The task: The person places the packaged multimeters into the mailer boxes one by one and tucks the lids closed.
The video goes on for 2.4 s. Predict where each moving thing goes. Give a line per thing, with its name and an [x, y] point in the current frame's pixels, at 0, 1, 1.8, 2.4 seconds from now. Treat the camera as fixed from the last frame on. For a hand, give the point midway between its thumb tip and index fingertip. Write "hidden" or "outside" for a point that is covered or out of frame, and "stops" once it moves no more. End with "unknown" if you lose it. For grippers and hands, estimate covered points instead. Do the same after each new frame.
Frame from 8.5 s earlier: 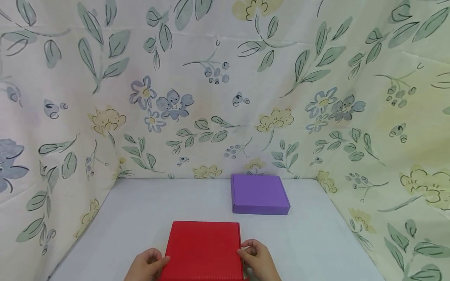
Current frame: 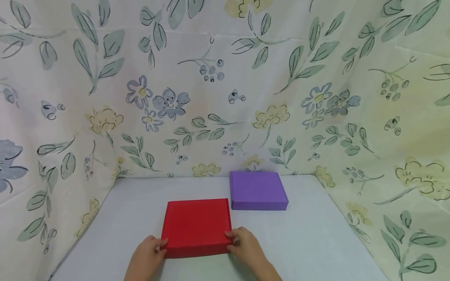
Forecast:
red mailer box: [197, 228] [200, 205] [202, 196] [203, 192]
left hand: [164, 249] [171, 223] [174, 211] [177, 205]
right hand: [227, 244] [227, 218] [228, 207] [228, 203]

